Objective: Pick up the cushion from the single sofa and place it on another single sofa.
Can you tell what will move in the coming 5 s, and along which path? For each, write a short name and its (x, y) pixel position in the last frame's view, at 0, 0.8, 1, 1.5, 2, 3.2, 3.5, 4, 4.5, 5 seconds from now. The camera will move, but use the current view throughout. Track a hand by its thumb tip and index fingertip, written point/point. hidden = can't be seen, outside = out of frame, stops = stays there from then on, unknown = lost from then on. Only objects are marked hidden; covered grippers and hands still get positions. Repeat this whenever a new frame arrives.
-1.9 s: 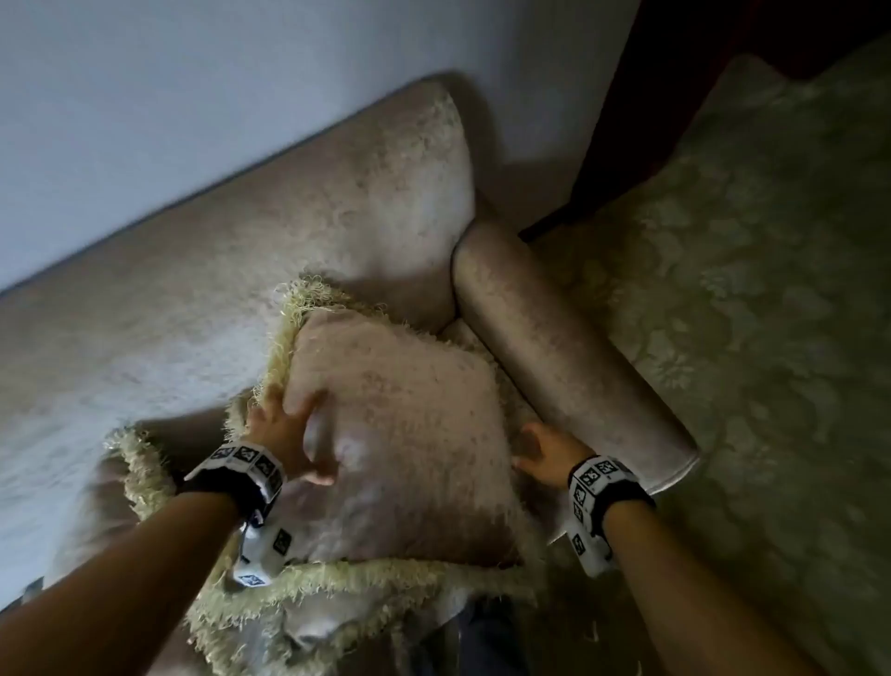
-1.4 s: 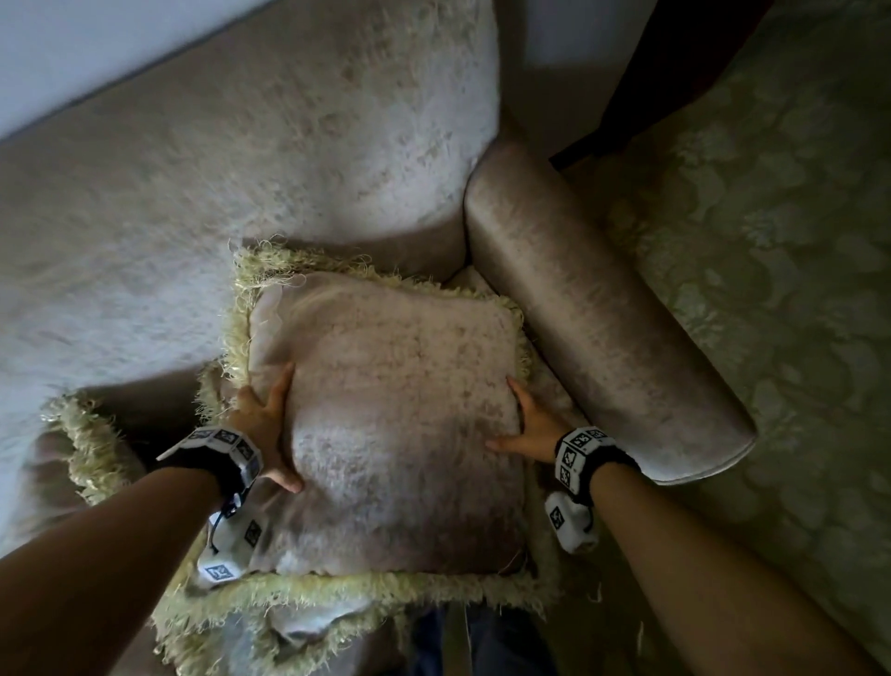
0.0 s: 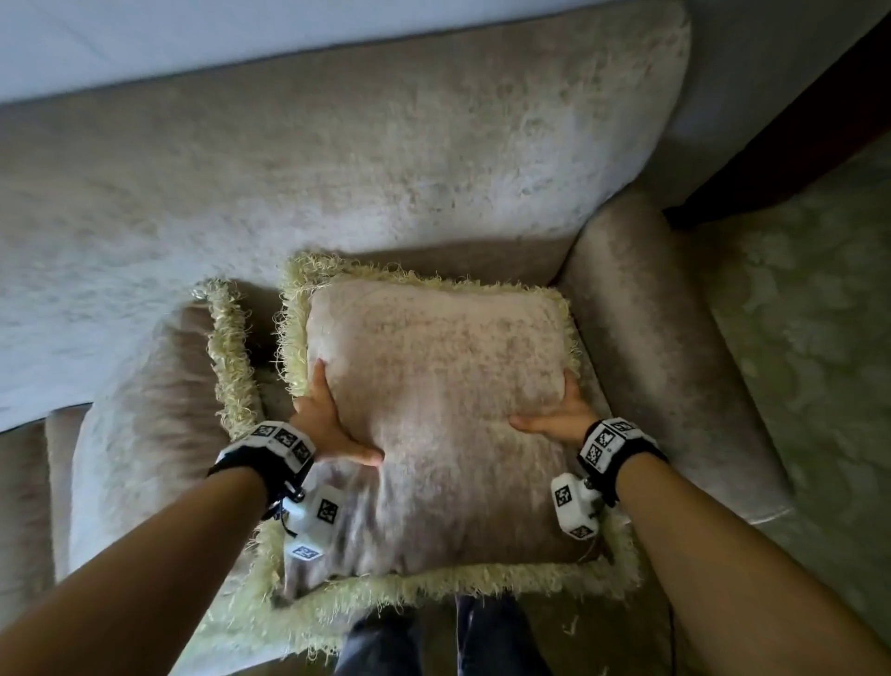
fringed mauve cushion with loose threads: (443, 429) (380, 348) (195, 352) outside hidden hidden hidden hidden hidden hidden
left hand: (386, 463)/(312, 354) (264, 445)/(110, 271) (58, 523)/outside unknown
right hand: (505, 422)/(566, 369) (491, 374)/(574, 271) (368, 351)/(446, 195) outside unknown

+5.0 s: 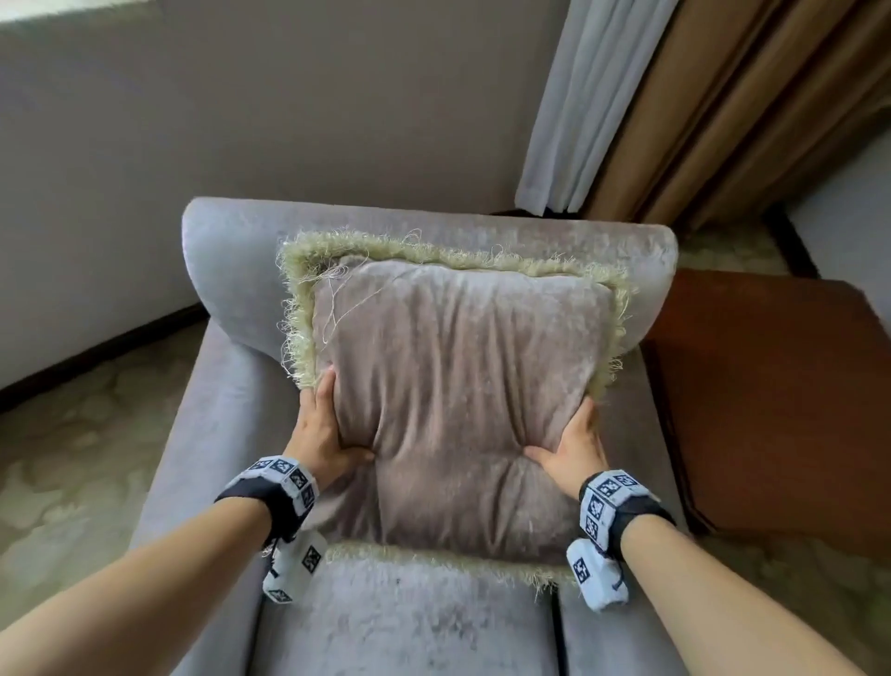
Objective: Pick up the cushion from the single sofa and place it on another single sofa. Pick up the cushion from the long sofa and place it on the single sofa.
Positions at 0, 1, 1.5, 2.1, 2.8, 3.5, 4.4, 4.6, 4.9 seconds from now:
fringed mauve cushion with loose threads: (452, 407) (441, 403) (438, 404) (432, 359) (431, 380) (473, 434) (473, 434) (473, 434) hidden
left hand: (374, 459)/(328, 369) (355, 465)/(327, 390) (367, 443)/(336, 359) (348, 415)/(302, 346) (321, 422)/(326, 350) (358, 465)/(361, 424) outside outside unknown
right hand: (523, 448)/(583, 400) (505, 439)/(550, 384) (492, 427)/(540, 369) (508, 400)/(558, 350) (507, 421)/(537, 363) (591, 445)/(582, 418) outside unknown

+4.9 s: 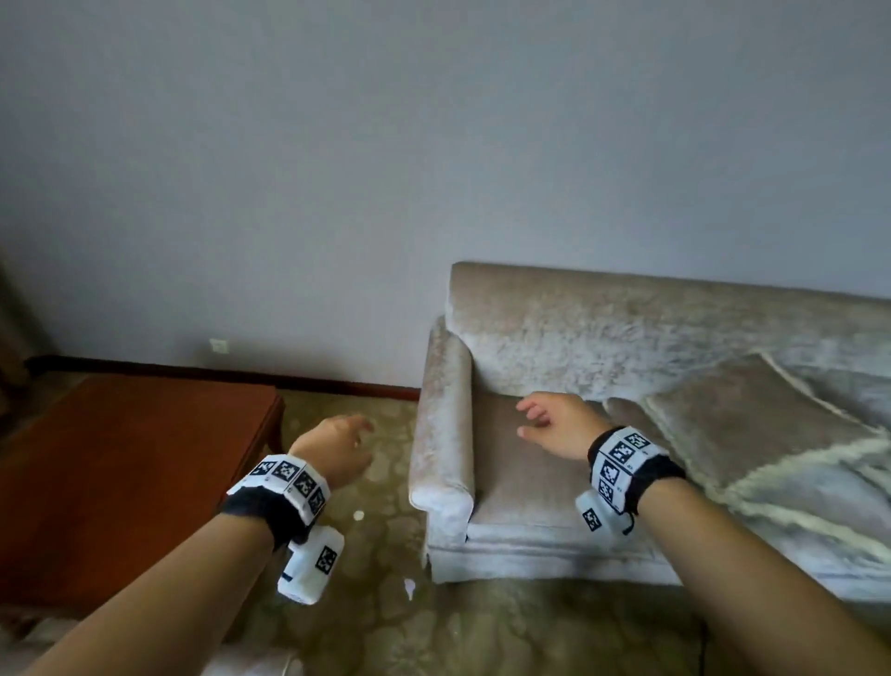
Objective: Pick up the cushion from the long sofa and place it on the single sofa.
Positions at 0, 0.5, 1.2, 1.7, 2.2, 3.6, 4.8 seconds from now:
fringed mauve velvet cushion: (759, 425) (759, 425) (759, 425) (759, 425) (759, 425) (744, 414) (701, 338)
left hand: (368, 452)/(372, 433) (532, 377)/(534, 364) (766, 385)/(770, 377) (774, 369)/(771, 361) (749, 377)/(744, 368) (717, 434)/(680, 402) (658, 365)/(639, 320)
right hand: (516, 432)/(515, 412) (645, 403)/(649, 392) (881, 441)/(889, 432) (878, 395)/(877, 388) (861, 384)/(853, 378) (785, 421)/(769, 391) (739, 361)/(737, 323)

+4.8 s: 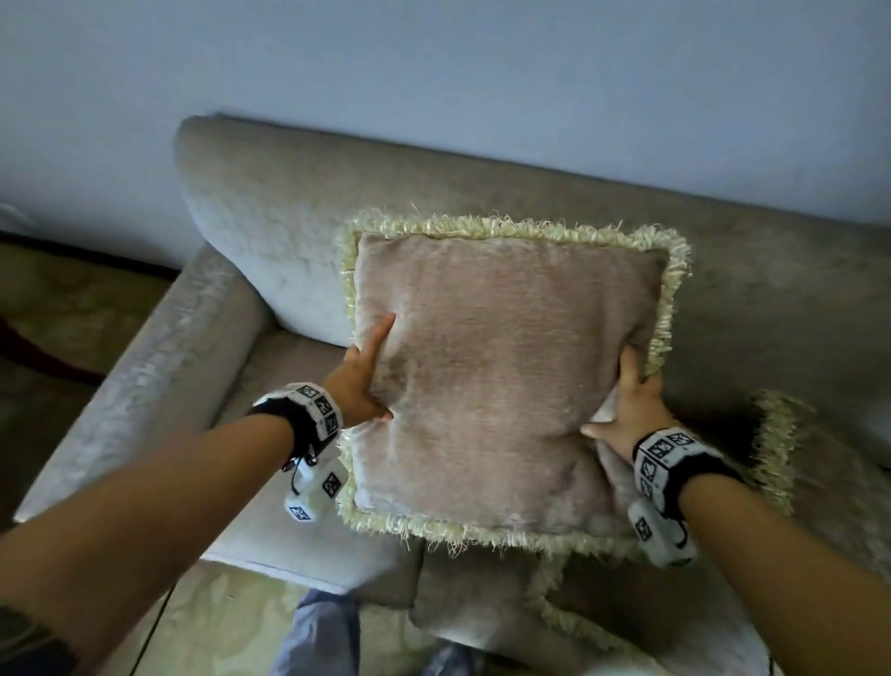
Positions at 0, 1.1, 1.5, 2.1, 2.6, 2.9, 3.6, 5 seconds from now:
fringed mauve velvet cushion: (501, 379) (370, 324) (367, 329) (370, 319) (375, 305) (374, 319) (367, 351) (367, 351)
left hand: (396, 419)/(391, 314) (254, 334)/(261, 287) (249, 333)/(245, 288) (279, 324)/(261, 270) (261, 311)/(246, 256) (256, 327)/(253, 275) (262, 308)/(266, 286) (636, 544)/(639, 504)
right hand: (584, 430)/(627, 343) (395, 360)/(418, 315) (389, 370)/(418, 330) (363, 331)/(418, 320) (366, 319)/(428, 313) (373, 337)/(429, 324) (407, 372)/(443, 348) outside

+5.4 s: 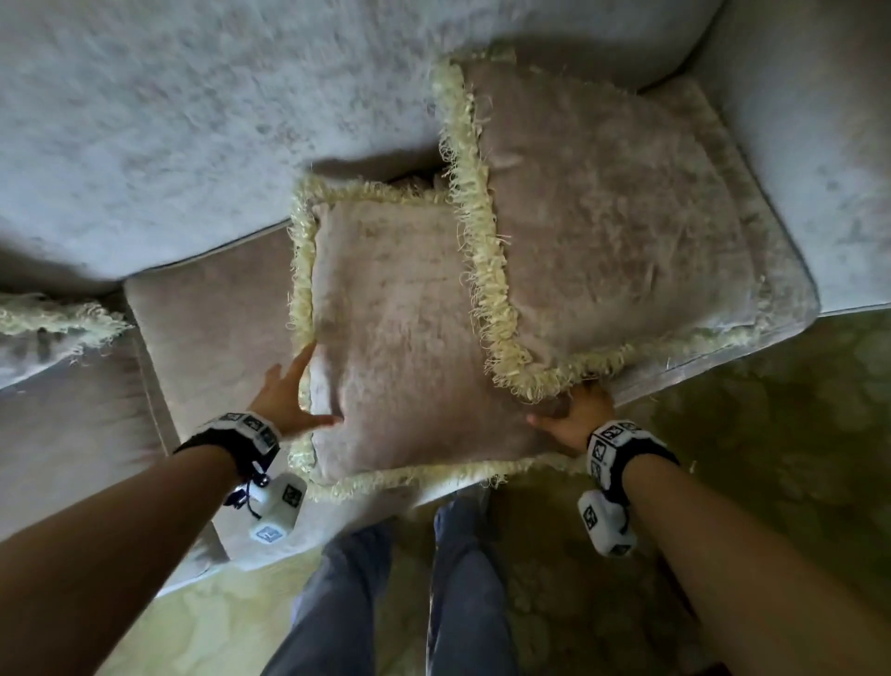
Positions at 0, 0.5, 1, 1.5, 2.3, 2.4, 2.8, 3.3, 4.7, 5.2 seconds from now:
fringed mauve velvet cushion: (404, 342) (403, 331) (267, 394) (201, 405) (224, 409) (223, 411) (208, 301) (194, 165) (117, 128) (115, 126)
left hand: (347, 421)/(314, 338) (345, 419)/(310, 337) (168, 509)/(108, 433) (110, 488)/(58, 460) (148, 466)/(122, 421) (148, 468)/(85, 416) (99, 370)/outside (105, 259)/outside (52, 241)/outside (74, 237)/outside
right hand: (523, 420)/(557, 385) (514, 399)/(534, 374) (369, 470)/(380, 377) (300, 416)/(327, 340) (277, 381)/(313, 315) (286, 389)/(323, 327) (301, 289)/(316, 218) (287, 186)/(334, 99) (221, 138)/(299, 7) (203, 118)/(294, 32)

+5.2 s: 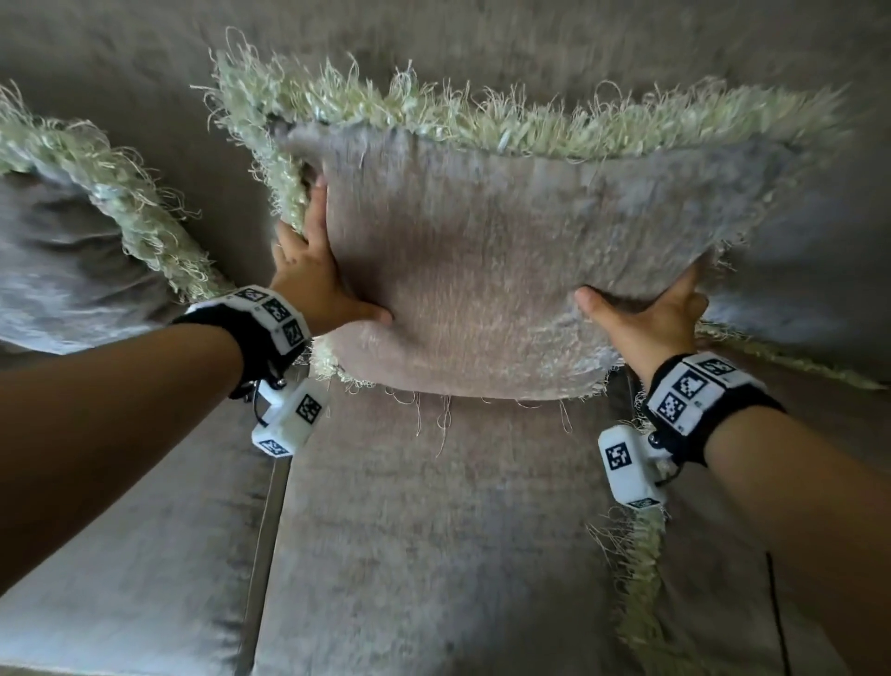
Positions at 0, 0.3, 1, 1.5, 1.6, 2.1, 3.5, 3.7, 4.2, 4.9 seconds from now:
fringed mauve velvet cushion: (501, 258) (493, 261) (469, 268) stops
fringed mauve velvet cushion: (738, 571) (738, 571) (738, 571) (738, 571) (738, 571) (738, 571) (713, 518) (717, 521) (811, 475) (849, 303)
left hand: (395, 319)/(312, 178) (380, 329)/(306, 186) (451, 391)/(456, 344) outside unknown
right hand: (585, 289)/(697, 259) (593, 319)/(691, 267) (827, 408)/(834, 394) unknown

